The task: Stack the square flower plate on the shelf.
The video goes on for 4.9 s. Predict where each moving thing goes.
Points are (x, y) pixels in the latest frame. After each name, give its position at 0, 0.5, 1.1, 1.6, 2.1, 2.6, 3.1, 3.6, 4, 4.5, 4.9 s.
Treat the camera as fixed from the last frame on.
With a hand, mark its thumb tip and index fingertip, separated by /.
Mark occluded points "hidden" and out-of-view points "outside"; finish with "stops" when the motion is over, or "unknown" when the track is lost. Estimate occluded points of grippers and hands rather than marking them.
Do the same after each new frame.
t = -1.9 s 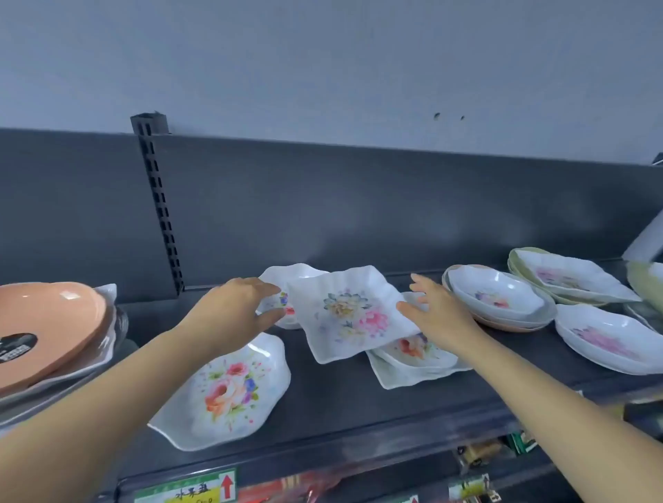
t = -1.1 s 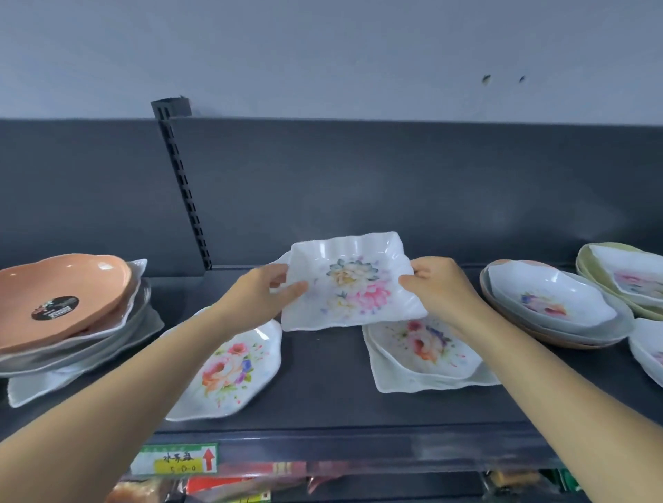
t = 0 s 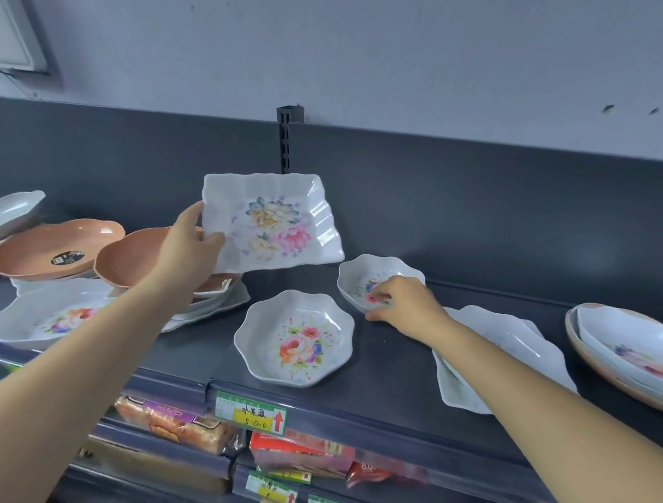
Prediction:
white square flower plate: (269, 222) (262, 230) (265, 230) (236, 217) (239, 227) (287, 234) (379, 258) (393, 268) (394, 267) (431, 283) (489, 331)
white scalloped round flower plate: (377, 282) (381, 283) (380, 276) (309, 310) (293, 332) (298, 340) stops
white scalloped round flower plate: (508, 347) (508, 347) (508, 347) (508, 347) (508, 347) (508, 347) (508, 347) (509, 361) (504, 358) (614, 328) (662, 324)
left hand: (218, 236)/(223, 210) (218, 243)/(219, 215) (219, 242)/(218, 213) (181, 235)/(183, 202) (187, 243)/(189, 209) (238, 246)/(244, 215) (332, 261)/(341, 231) (346, 270)/(354, 240) (348, 267)/(352, 237) (380, 281)/(393, 254) (432, 321)/(442, 297)
right hand: (365, 310)/(374, 295) (409, 274)/(429, 270) (425, 279)/(420, 281) (364, 300)/(356, 300) (353, 323)/(349, 314) (381, 294)/(385, 295) (554, 361)/(572, 345) (576, 387)/(592, 378) (561, 381)/(572, 384) outside outside

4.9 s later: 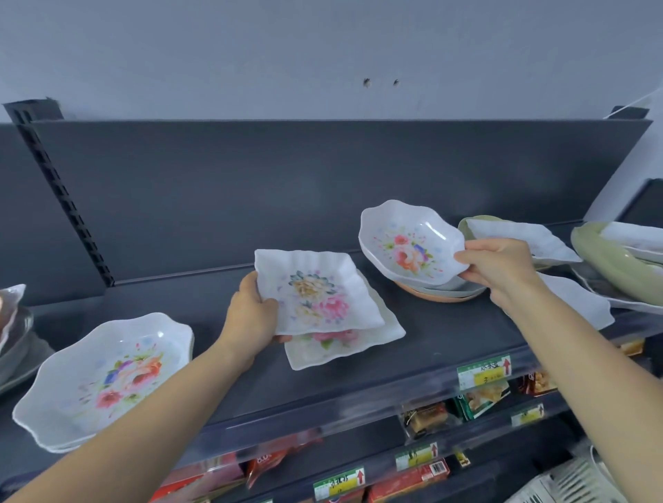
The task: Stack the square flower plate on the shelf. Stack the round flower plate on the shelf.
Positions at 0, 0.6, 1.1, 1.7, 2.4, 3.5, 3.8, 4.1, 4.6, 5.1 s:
white square flower plate: (314, 291) (333, 310) (330, 316) (330, 316) (330, 316) (330, 316) (330, 316) (330, 316) (322, 317) (326, 309)
white scalloped round flower plate: (136, 428) (136, 428) (136, 428) (136, 428) (136, 428) (120, 401) (110, 403) stops
white scalloped round flower plate: (412, 244) (378, 256) (347, 259) (165, 301) (129, 361) (147, 335) (141, 337) stops
left hand: (269, 300)/(275, 275) (291, 320)/(282, 307) (283, 305)/(260, 294) (59, 322)/(92, 320) (9, 392)/(2, 421) (56, 347)/(43, 393) (97, 319)/(87, 327) (250, 316)/(234, 327) (273, 335)/(283, 324) (342, 286)/(332, 273)
right hand: (456, 259)/(457, 245) (422, 265)/(422, 250) (395, 266)/(389, 255) (228, 292)/(215, 280) (187, 350)/(183, 346) (197, 328)/(199, 340) (232, 296)/(249, 291) (382, 288)/(368, 292) (399, 332)/(395, 328) (461, 249)/(464, 247)

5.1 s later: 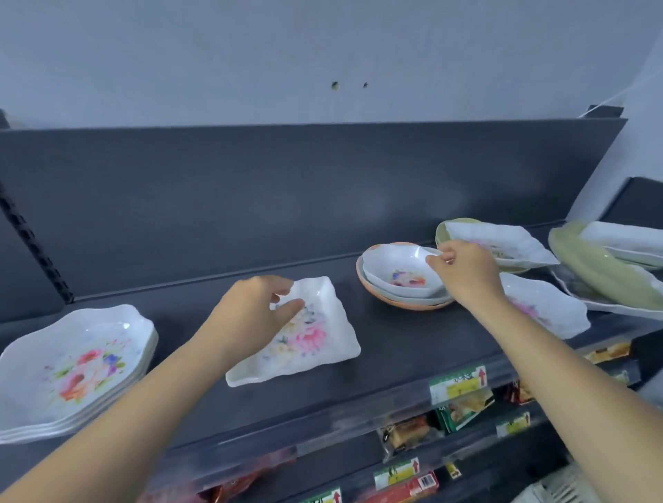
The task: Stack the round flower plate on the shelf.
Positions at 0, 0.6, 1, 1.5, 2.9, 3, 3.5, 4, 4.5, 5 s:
white scalloped round flower plate: (404, 270) (411, 269) (407, 267) (351, 246) (54, 362) (56, 364) (53, 369) stops
scalloped round plate with pink and orange flowers: (542, 307) (542, 307) (542, 307) (542, 307) (542, 307) (542, 307) (542, 307) (542, 307) (542, 307) (527, 305)
left hand: (302, 298)/(294, 284) (371, 262)/(358, 267) (359, 262)/(364, 256) (289, 237)/(312, 232) outside/(10, 357) outside outside (219, 285)/(231, 268) (386, 275)/(394, 261) (503, 299)/(493, 314)
right hand: (432, 255)/(436, 253) (442, 262)/(460, 257) (455, 264)/(447, 268) (400, 241)/(380, 233) (152, 336)/(124, 325) (150, 337)/(129, 324) (145, 316)/(163, 305) (334, 272)/(340, 258) (489, 267)/(492, 254) (579, 308)/(585, 317)

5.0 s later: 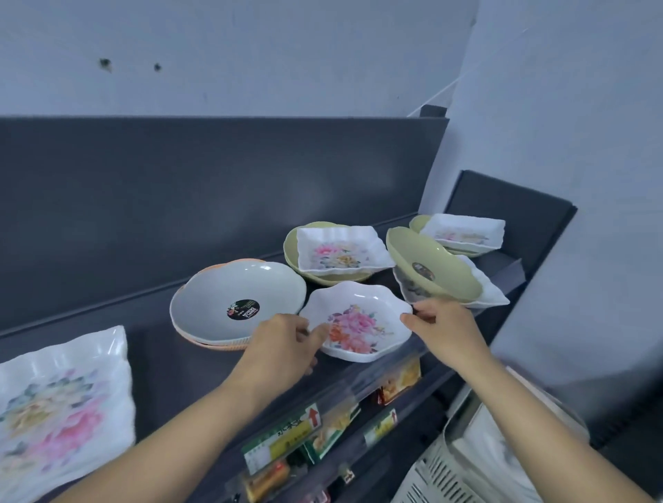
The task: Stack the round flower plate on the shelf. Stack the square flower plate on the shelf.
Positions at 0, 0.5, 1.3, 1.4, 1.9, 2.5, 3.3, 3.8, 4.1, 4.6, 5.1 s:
scalloped round plate with pink and orange flowers: (356, 322) (369, 294) outside outside outside outside outside stops
left hand: (327, 322)/(318, 342) (339, 313)/(326, 280) outside outside unknown
right hand: (404, 314)/(413, 320) (420, 311)/(410, 297) (31, 335)/(6, 320) outside outside outside outside (264, 255)/(278, 235) (361, 219)/(369, 200) (391, 214)/(395, 219) (373, 219)/(386, 212)

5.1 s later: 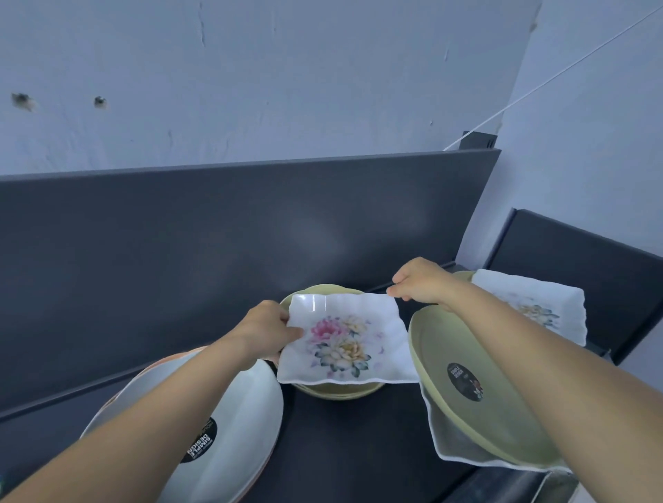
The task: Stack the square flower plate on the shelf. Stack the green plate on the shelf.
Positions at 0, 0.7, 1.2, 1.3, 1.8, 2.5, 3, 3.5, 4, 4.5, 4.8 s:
white square flower plate: (345, 339) (330, 330) (282, 339) (259, 350) outside outside outside outside outside hidden hidden
left hand: (300, 330)/(295, 339) (281, 314)/(285, 308) (221, 319)/(226, 323) (193, 329)/(199, 332) outside outside outside outside (108, 422)/(112, 363) (403, 340)/(375, 323) (415, 346)/(405, 346)
right hand: (393, 290)/(410, 286) (374, 290)/(366, 283) (332, 286)/(322, 281) (313, 289)/(303, 283) (125, 364)/(97, 362) outside/(10, 452) outside outside/(15, 496) (245, 355)/(269, 329) (490, 320)/(500, 316) (519, 360)/(559, 369)

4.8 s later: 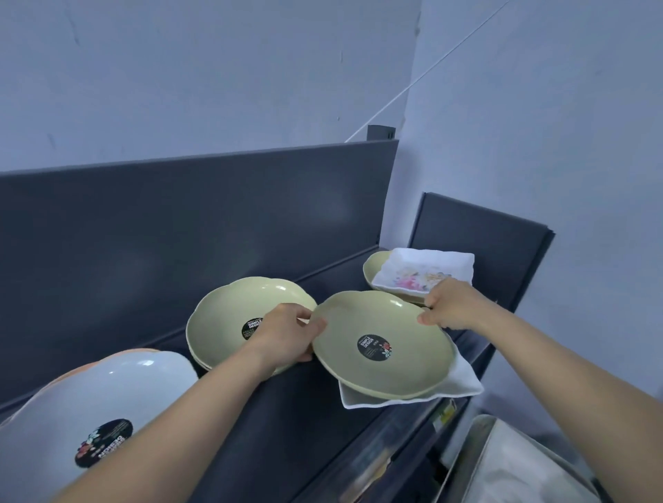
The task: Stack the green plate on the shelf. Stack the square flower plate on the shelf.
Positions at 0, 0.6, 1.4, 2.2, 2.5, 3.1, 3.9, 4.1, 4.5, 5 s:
green scalloped plate: (381, 344) (301, 306) (260, 324) (247, 319) stops
white square flower plate: (425, 271) (425, 271) (425, 271) (425, 271) (426, 272) (421, 262) (396, 346) (395, 348) (396, 351) (358, 319)
white square flower plate: (440, 387) (440, 387) (440, 387) (440, 387) (440, 387) (440, 387) (440, 387) (440, 387) (398, 372) (358, 343)
left hand: (325, 318)/(321, 321) (233, 297)/(246, 287) (180, 324)/(187, 334) (335, 272)/(322, 275) (380, 261)/(372, 267) (388, 247)/(376, 256) (360, 353)/(334, 344) (356, 358)/(329, 347) (357, 358)/(330, 352) (302, 329)/(294, 310)
right hand: (417, 317)/(444, 318) (353, 279)/(346, 274) (315, 297)/(316, 292) (418, 244)/(428, 248) (462, 258)/(470, 265) (467, 269)/(460, 263) (444, 338)/(436, 334) (445, 336)/(439, 337) (441, 343)/(431, 336) (415, 307)/(404, 295)

